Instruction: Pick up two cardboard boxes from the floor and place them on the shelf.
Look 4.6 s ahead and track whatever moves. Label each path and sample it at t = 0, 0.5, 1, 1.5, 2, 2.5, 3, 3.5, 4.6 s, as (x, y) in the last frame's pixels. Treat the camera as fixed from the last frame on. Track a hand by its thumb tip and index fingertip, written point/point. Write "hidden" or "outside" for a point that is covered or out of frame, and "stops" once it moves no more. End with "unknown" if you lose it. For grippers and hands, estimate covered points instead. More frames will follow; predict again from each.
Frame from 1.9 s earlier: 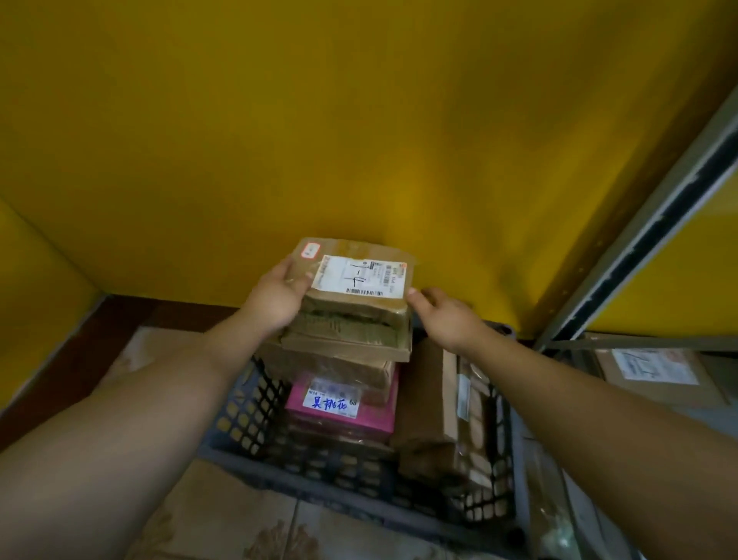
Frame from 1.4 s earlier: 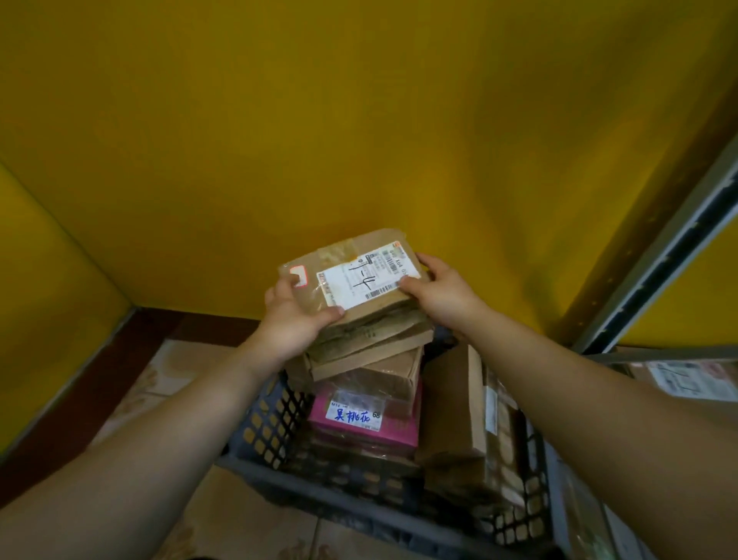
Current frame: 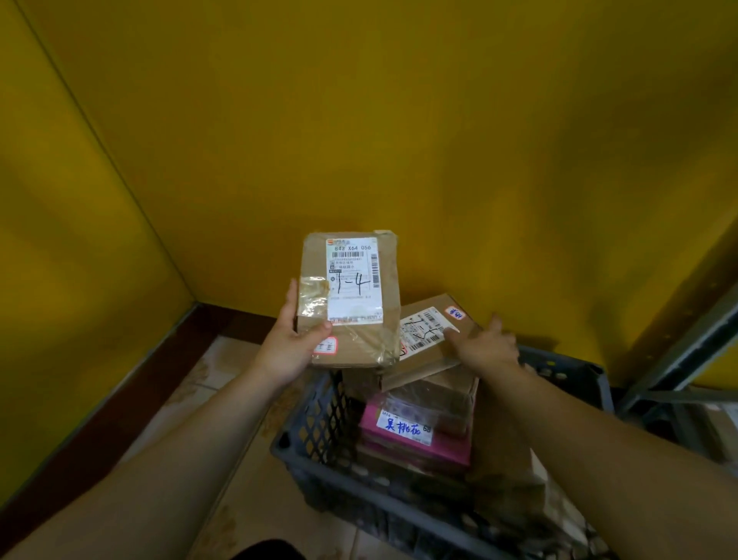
taped brown box labeled 1-4: (348, 298) (347, 297) (356, 199) hidden hidden hidden hidden hidden hidden
flat mailer box labeled 1-5: (427, 338) (434, 328) (511, 186) hidden hidden hidden hidden hidden hidden
left hand: (332, 323)/(293, 277) (330, 317)/(297, 267) (317, 208)/(279, 153) unknown
right hand: (445, 328)/(493, 315) (455, 315)/(496, 292) (556, 153)/(569, 104) unknown

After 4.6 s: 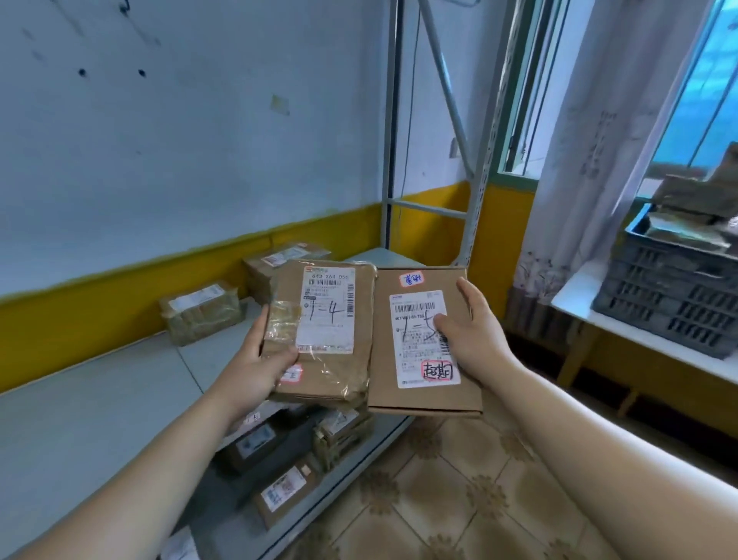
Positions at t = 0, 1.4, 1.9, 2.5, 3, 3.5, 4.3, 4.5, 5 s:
taped brown box labeled 1-4: (322, 331) outside outside outside outside outside outside outside outside
flat mailer box labeled 1-5: (423, 339) outside outside outside outside outside outside stops
left hand: (296, 345)/(269, 298) outside outside outside outside outside outside outside outside
right hand: (437, 312)/(461, 274) outside outside outside outside outside outside stops

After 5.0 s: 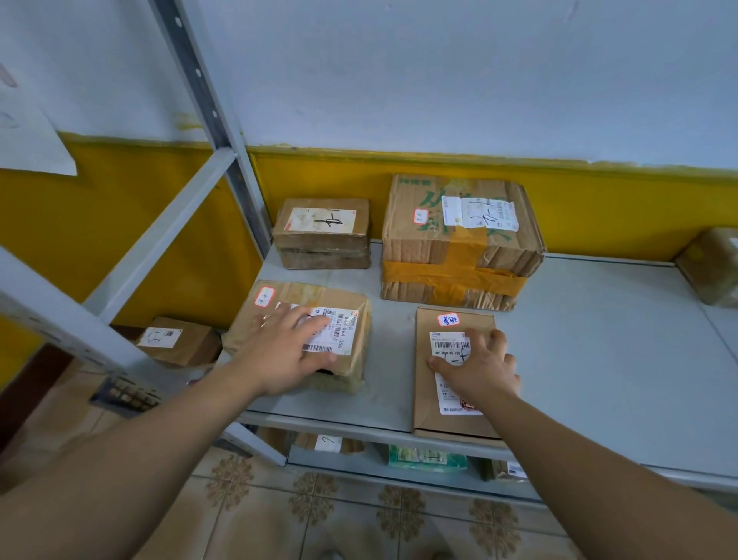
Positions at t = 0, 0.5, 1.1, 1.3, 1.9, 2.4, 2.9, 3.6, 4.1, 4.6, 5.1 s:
flat mailer box labeled 1-5: (460, 373) (465, 376) (538, 370) (654, 410) hidden hidden outside outside outside outside outside
left hand: (341, 349)/(328, 313) (437, 405)/(425, 354) (506, 405)/(481, 352) (598, 427)/(563, 346) unknown
right hand: (430, 356)/(465, 331) (462, 363)/(492, 333) (541, 353)/(566, 319) (662, 387)/(702, 350) unknown

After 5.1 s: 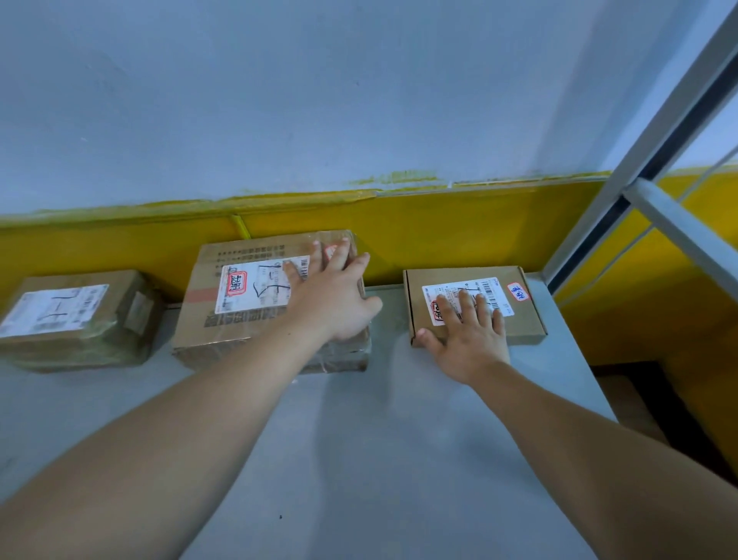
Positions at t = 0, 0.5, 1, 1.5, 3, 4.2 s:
left hand: (375, 292)/(368, 246) (341, 309)/(327, 253) outside unknown
right hand: (419, 326)/(443, 291) (410, 282)/(433, 241) outside unknown

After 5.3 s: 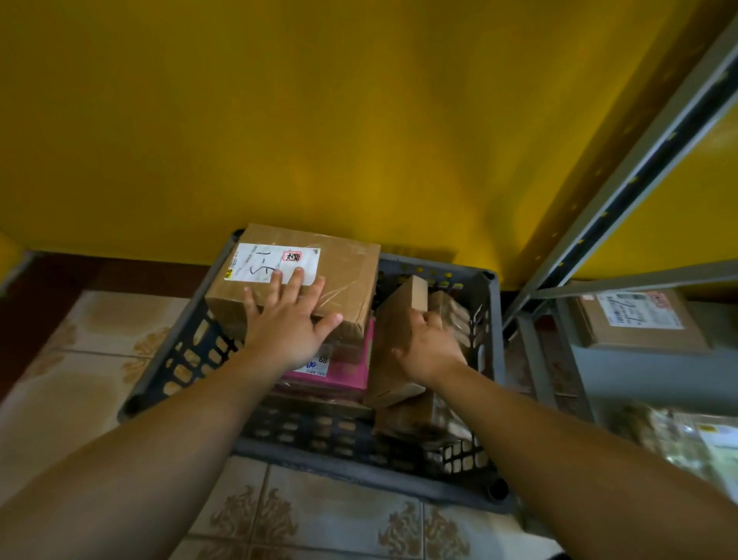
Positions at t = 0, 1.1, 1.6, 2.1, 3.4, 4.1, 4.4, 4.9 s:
flat mailer box with plain underside: (398, 341) (350, 265) (339, 264) (316, 258) hidden hidden hidden hidden
long clear-taped box labeled 1-4: (436, 381) (422, 376) (417, 350) (435, 318) hidden hidden hidden hidden
left hand: (340, 308)/(320, 269) (304, 264)/(298, 243) (288, 264)/(288, 252) (251, 269)/(255, 243) unknown
right hand: (396, 345)/(410, 308) (410, 315)/(431, 295) (387, 372)/(420, 328) (448, 307)/(472, 271) unknown

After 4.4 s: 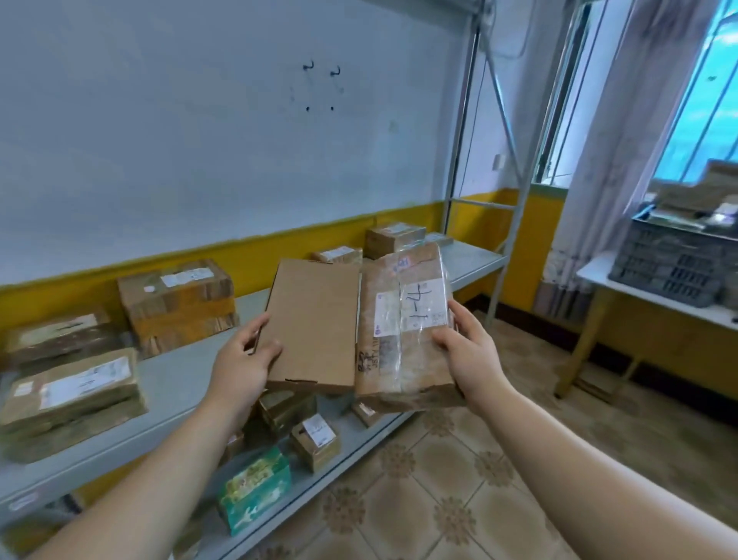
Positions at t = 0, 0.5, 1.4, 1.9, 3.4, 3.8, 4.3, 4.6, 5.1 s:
flat mailer box with plain underside: (314, 324) (273, 295) (187, 276) (191, 271) (193, 269) (203, 273) (213, 264) (211, 280) (214, 298)
long clear-taped box labeled 1-4: (407, 327) (348, 293) (284, 302) (282, 294) (276, 281) stops
left hand: (275, 335)/(266, 309) (246, 304)/(237, 285) (171, 276)/(151, 274) (208, 267)/(183, 265) (210, 265)/(182, 260) (209, 277)/(174, 274) (208, 283)/(183, 269) (189, 285)/(174, 282) (193, 315)/(179, 298)
right hand: (434, 333)/(446, 296) (366, 281)/(371, 263) (295, 286)/(300, 281) (273, 294)/(272, 283) (254, 281)/(260, 272) (223, 259)/(221, 269) (227, 260)/(228, 250) (232, 273)/(224, 266) (240, 302)/(236, 285)

